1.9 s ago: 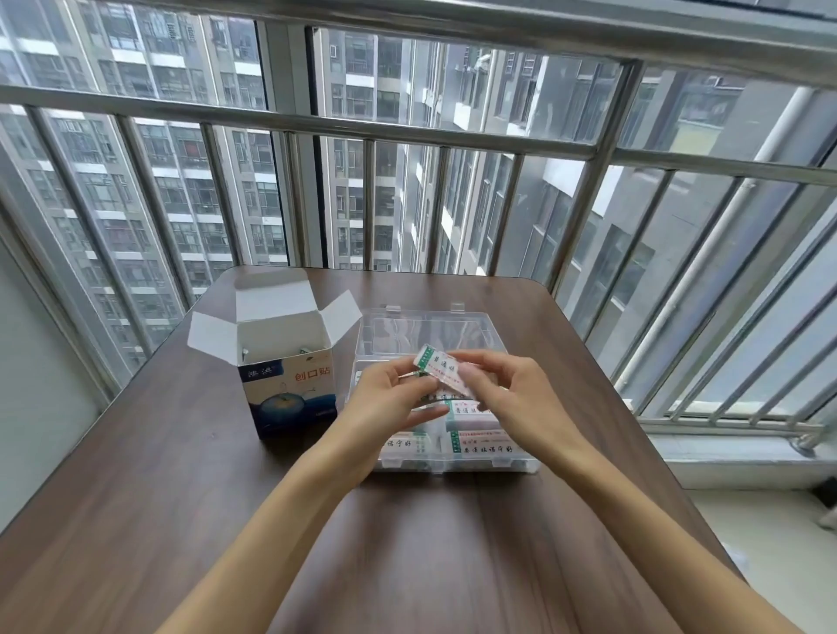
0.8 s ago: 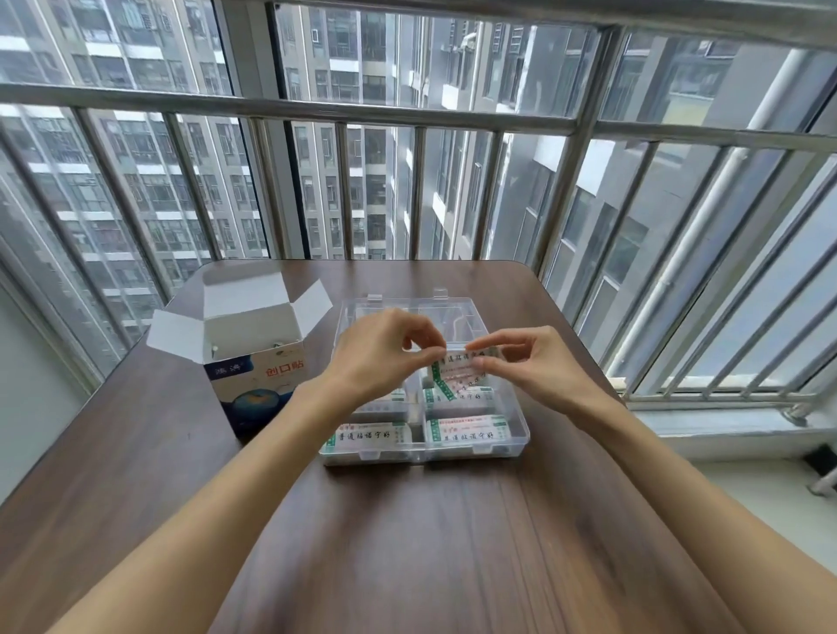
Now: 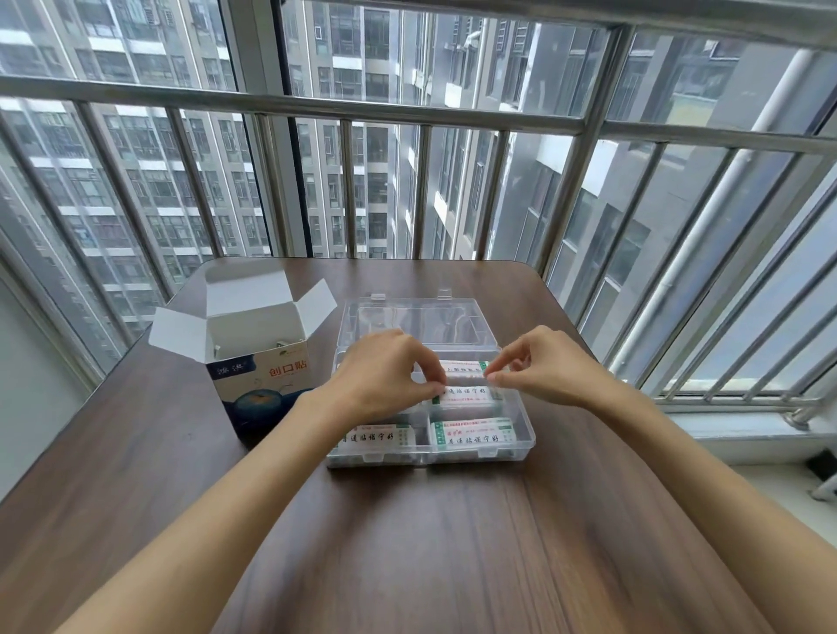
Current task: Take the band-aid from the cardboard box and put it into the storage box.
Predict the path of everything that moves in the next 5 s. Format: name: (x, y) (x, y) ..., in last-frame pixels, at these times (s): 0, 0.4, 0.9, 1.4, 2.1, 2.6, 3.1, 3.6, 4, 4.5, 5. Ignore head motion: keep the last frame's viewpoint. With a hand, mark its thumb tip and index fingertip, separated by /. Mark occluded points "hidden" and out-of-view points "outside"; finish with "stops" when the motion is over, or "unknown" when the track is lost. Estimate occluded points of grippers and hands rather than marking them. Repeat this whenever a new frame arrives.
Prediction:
blue and white cardboard box: (259, 370) (259, 370) (259, 370) (267, 358) (268, 341) (274, 345) (277, 356) stops
bunch of green and white band-aids: (463, 383) (464, 396) (455, 398) stops
bunch of green and white band-aids: hidden hidden hidden hidden hidden hidden (274, 317) (286, 300) (295, 292) (295, 288) (342, 248)
left hand: (451, 378)/(450, 378) (466, 382)/(455, 372) (332, 274)/(330, 280) (240, 334)/(222, 300) (240, 308)/(233, 302) (237, 288)/(228, 289) (228, 277)/(203, 248) (272, 304)/(265, 278) (267, 303)/(255, 280) (254, 315)/(253, 281) (236, 230)/(244, 233)
right hand: (482, 377)/(481, 377) (487, 382)/(509, 382) (397, 316)/(393, 299) (310, 347)/(320, 348) (287, 338)/(268, 337) (273, 346)/(283, 351) (273, 320)/(281, 319) (282, 297)/(287, 315) (289, 286)/(285, 302) (288, 274)/(290, 287) (355, 234)/(349, 249)

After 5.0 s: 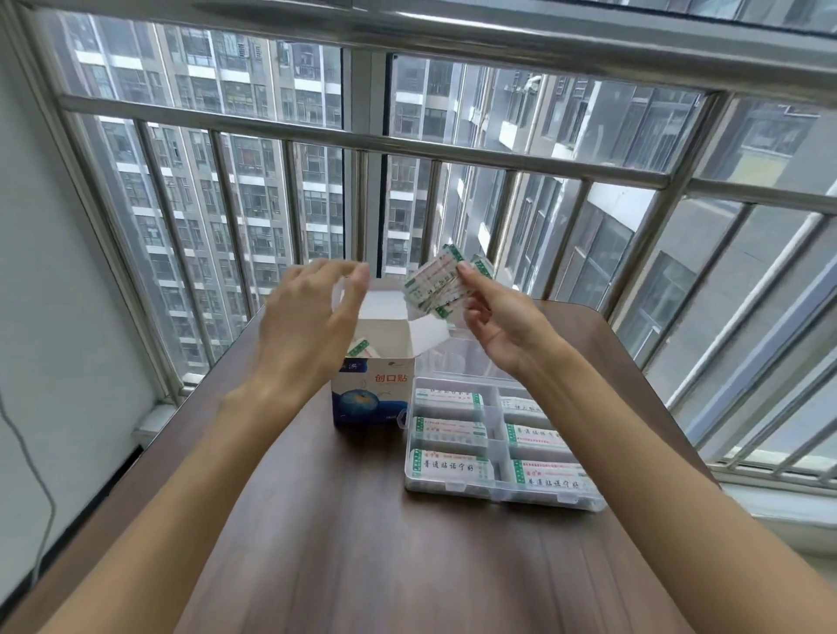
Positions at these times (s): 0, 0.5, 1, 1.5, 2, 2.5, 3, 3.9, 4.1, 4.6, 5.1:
blue and white cardboard box: (373, 376) (373, 376) (373, 376) (373, 376) (376, 361) (360, 333) stops
bunch of green and white band-aids: (445, 282) (506, 366) (527, 390) (500, 389) (469, 366) (452, 383) (452, 388) (449, 393) stops
left hand: (367, 261)/(363, 262) (492, 371)/(507, 380) (480, 391)/(494, 391) (466, 386)/(497, 388) (459, 365)/(465, 381) (443, 369)/(444, 358) (432, 376)/(443, 369) (449, 383)/(443, 381) stops
right hand: (459, 271)/(451, 284) (513, 357)/(503, 352) (558, 389)/(542, 364) (507, 383)/(510, 378) (468, 358)/(453, 341) (459, 377)/(454, 364) (458, 381)/(454, 372) (445, 386)/(450, 380) (482, 381)/(494, 377) (464, 392)/(472, 380) (454, 392)/(450, 386)

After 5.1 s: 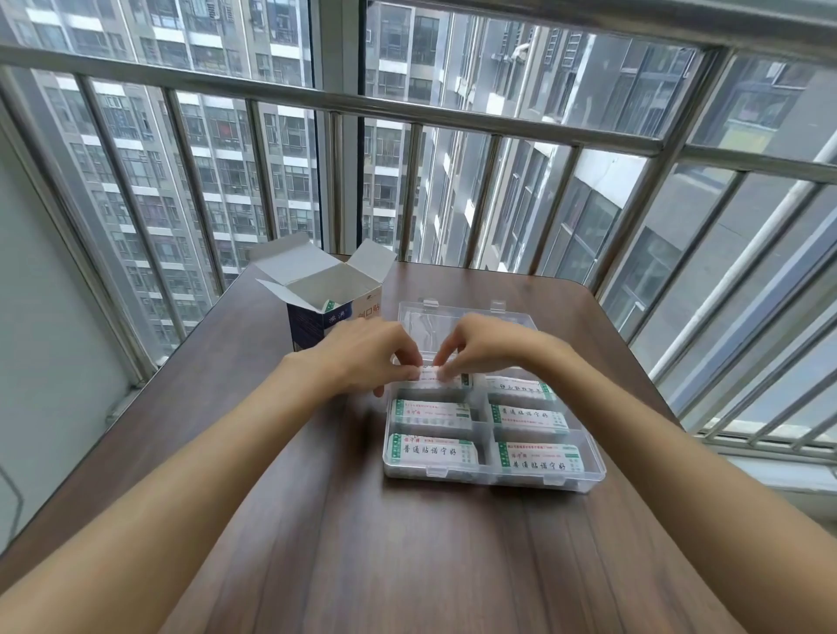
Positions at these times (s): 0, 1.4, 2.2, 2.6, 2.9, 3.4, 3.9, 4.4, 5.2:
blue and white cardboard box: (332, 311) (332, 311) (333, 322) (337, 329) (336, 350) (314, 347) stops
bunch of green and white band-aids: hidden hidden hidden hidden hidden (320, 362) (349, 299) (418, 354) (425, 375)
left hand: (425, 365)/(428, 361) (422, 370)/(423, 368) (314, 286)/(250, 245) (297, 293)/(303, 302) (305, 311)/(312, 314) (279, 302)/(284, 307) (252, 272)/(235, 269) (415, 341)/(440, 354) (432, 366)/(451, 369)
right hand: (435, 373)/(432, 366) (460, 374)/(472, 380) (369, 328)/(354, 276) (357, 358)/(360, 364) (362, 345)/(323, 342) (345, 365)/(315, 367) (346, 303)/(346, 288) (427, 341)/(419, 336) (465, 399)/(422, 381)

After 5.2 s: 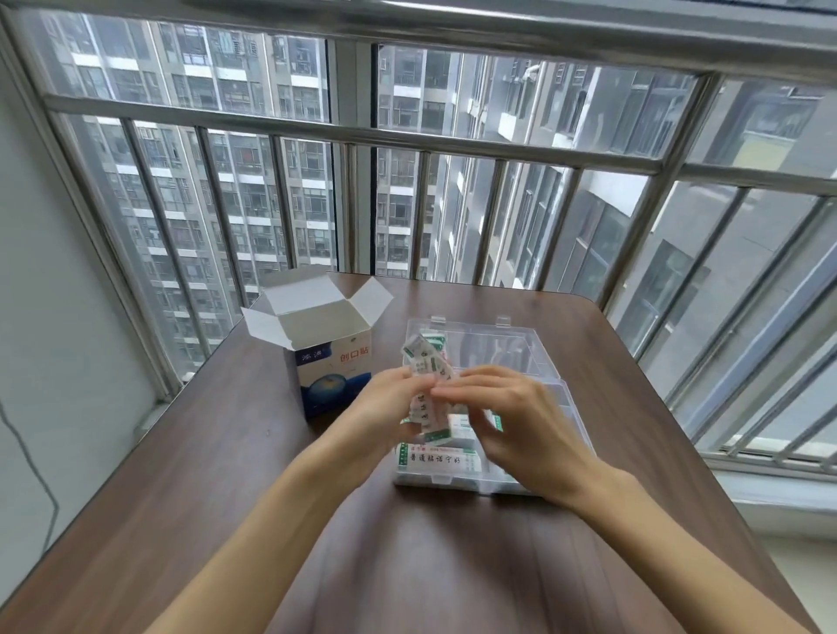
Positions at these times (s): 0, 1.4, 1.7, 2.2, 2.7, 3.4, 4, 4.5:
bunch of green and white band-aids: (430, 386) (444, 374) (441, 403) (436, 419) stops
left hand: (438, 377)/(456, 380) (437, 353)/(450, 355) (423, 392)/(432, 388) (423, 400)/(427, 399) (426, 404)/(431, 400) (363, 323)/(367, 330) (309, 362)/(323, 299) (302, 367)/(318, 307)
right hand: (468, 408)/(428, 391) (449, 374)/(438, 357) (443, 399)/(439, 382) (444, 403)/(442, 402) (459, 418)/(478, 428) (410, 329)/(397, 310) (372, 395)/(375, 404) (333, 373)/(324, 361)

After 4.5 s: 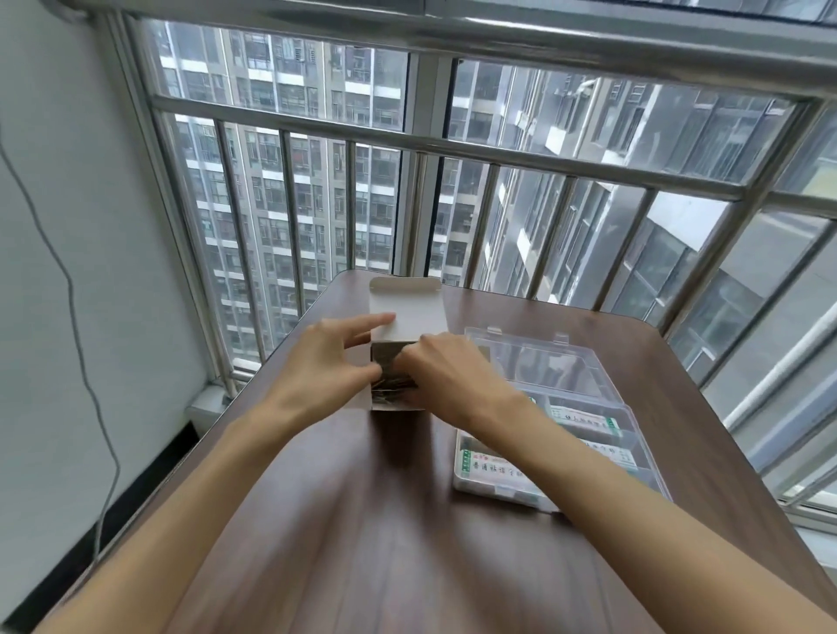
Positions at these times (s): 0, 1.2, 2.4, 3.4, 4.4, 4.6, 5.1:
bunch of green and white band-aids: hidden (452, 292) (526, 371) (509, 377) (542, 365) (538, 365) (498, 367)
single green and white band-aid: hidden hidden (600, 376) (587, 418) stops
bunch of green and white band-aids: hidden hidden hidden hidden (585, 388) (582, 390) (605, 383)
left hand: (377, 365)/(396, 309) (384, 237)/(377, 234) (530, 374)/(537, 376) (513, 379)/(525, 382) (565, 384)/(567, 370) (559, 378)/(568, 377) (500, 383)/(522, 369)
right hand: (402, 374)/(393, 362) (465, 274)/(452, 277) (616, 370)/(594, 372) (578, 414)/(579, 410) (572, 386)/(572, 382) (576, 387)/(568, 385) (597, 382)/(577, 370)

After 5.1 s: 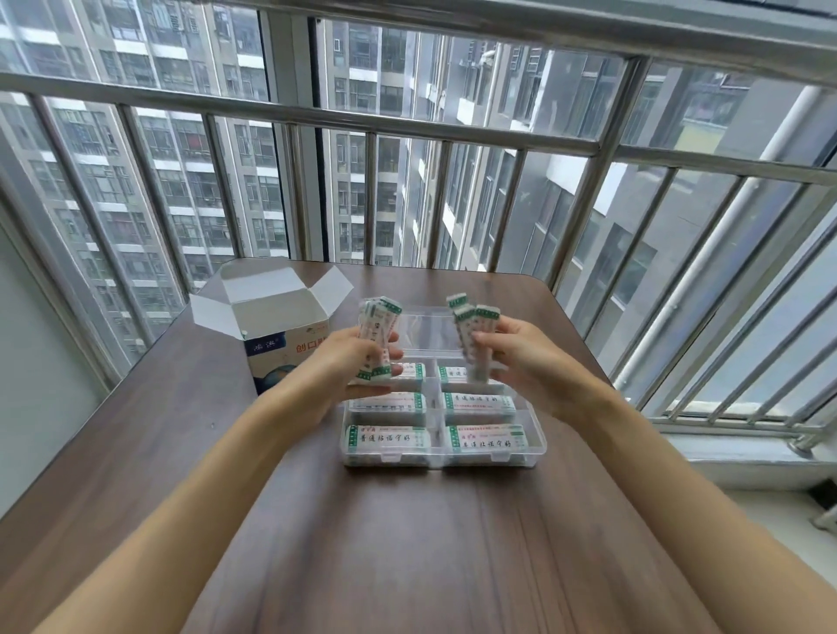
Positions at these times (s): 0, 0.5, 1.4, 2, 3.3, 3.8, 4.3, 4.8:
bunch of green and white band-aids: (377, 337) (436, 340) (444, 314) (449, 342) (442, 365) (475, 380) (484, 424) (480, 438)
bunch of green and white band-aids: (473, 337) (495, 363) (481, 350) (481, 392) (484, 404) stops
left hand: (382, 353)/(400, 336) (468, 326)/(471, 342) (461, 322)/(469, 319) (452, 347)/(455, 354) (442, 360)/(466, 368) (467, 375)/(472, 373) (480, 421)/(469, 410) (482, 425)/(471, 418)
right hand: (472, 337)/(453, 329) (480, 363)/(472, 342) (479, 345)/(462, 327) (478, 387)/(468, 379) (483, 332)/(483, 336) (497, 389)/(493, 351) (500, 421)/(495, 415) (488, 428)/(487, 423)

